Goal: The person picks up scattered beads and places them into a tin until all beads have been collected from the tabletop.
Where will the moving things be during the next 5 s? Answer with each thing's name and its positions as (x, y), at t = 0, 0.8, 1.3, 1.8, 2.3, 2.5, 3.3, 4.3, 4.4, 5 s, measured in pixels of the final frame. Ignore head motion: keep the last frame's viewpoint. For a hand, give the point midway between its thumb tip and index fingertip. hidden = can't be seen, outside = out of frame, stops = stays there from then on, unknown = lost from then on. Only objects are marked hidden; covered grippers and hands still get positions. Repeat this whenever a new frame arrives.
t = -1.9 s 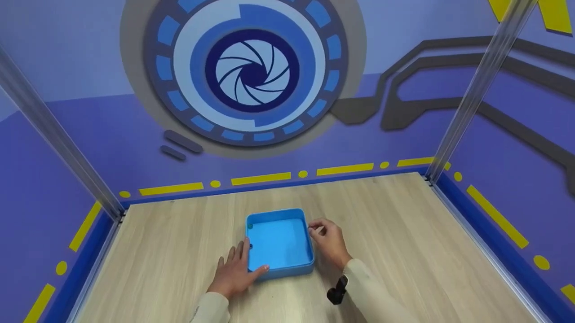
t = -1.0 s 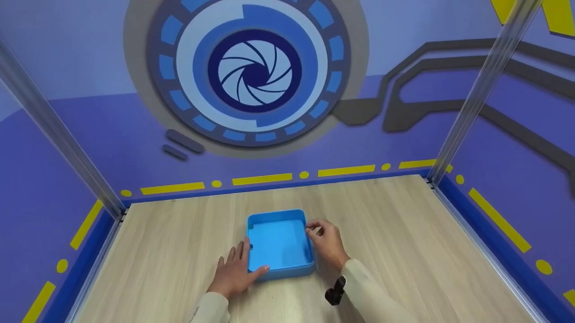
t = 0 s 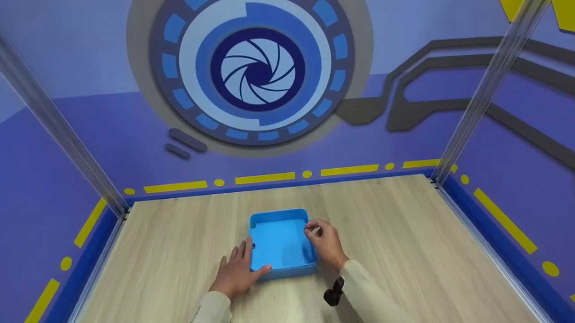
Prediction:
dark glass bead: (305, 229) (302, 230) (299, 231) (297, 233) (294, 233) (292, 233) (291, 233) (253, 269) stops
right hand: (308, 231) (305, 232) (301, 234) (299, 236) (296, 237) (295, 237) (293, 236) (294, 236) stops

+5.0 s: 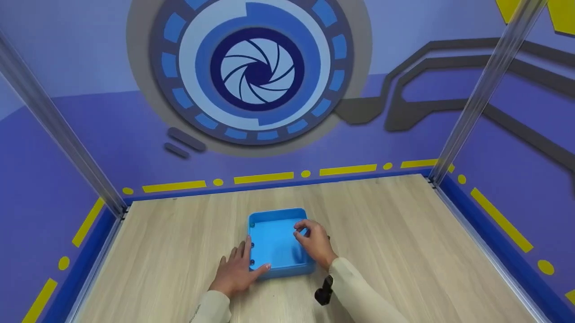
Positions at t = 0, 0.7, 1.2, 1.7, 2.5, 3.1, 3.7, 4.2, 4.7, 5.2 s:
right hand: (296, 233) (301, 233) (304, 233) (309, 233) (316, 234) (319, 235) (323, 236) (325, 238) (328, 241) (328, 243)

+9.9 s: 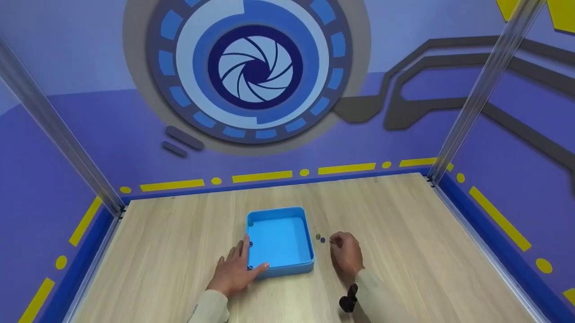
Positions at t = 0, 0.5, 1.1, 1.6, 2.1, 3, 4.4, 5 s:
dark glass bead: (332, 241) (330, 241) (329, 238) (327, 236) (322, 233) (311, 231) (304, 231) (300, 232)
right hand: (334, 245) (333, 244) (331, 242) (329, 239) (324, 236) (314, 234) (306, 234) (302, 235)

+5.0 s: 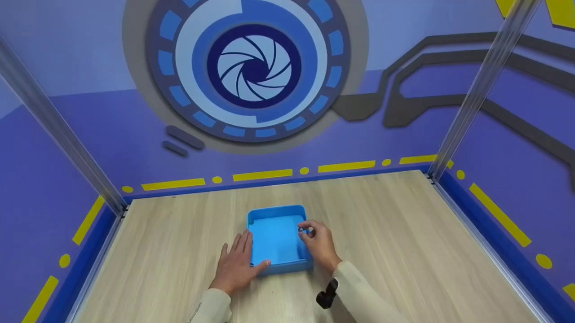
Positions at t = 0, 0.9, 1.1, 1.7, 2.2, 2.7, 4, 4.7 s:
dark glass bead: (300, 230) (297, 229) (296, 229) (295, 230) (291, 231) (287, 231) (281, 232) (280, 231)
right hand: (302, 232) (300, 233) (299, 233) (296, 234) (294, 234) (292, 234) (287, 237) (285, 238)

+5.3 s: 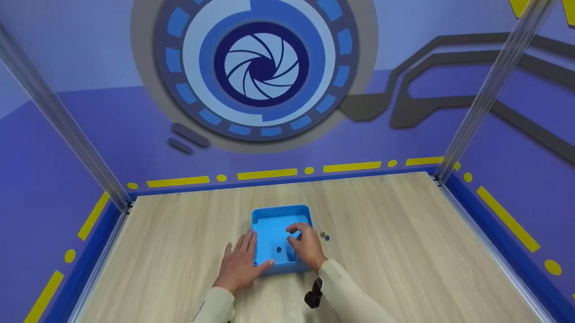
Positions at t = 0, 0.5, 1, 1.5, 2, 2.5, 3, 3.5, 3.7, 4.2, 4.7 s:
right hand: (290, 237) (291, 236) (292, 235) (295, 235) (297, 234) (300, 234) (303, 233) (306, 233) (307, 233) (309, 232) (315, 233)

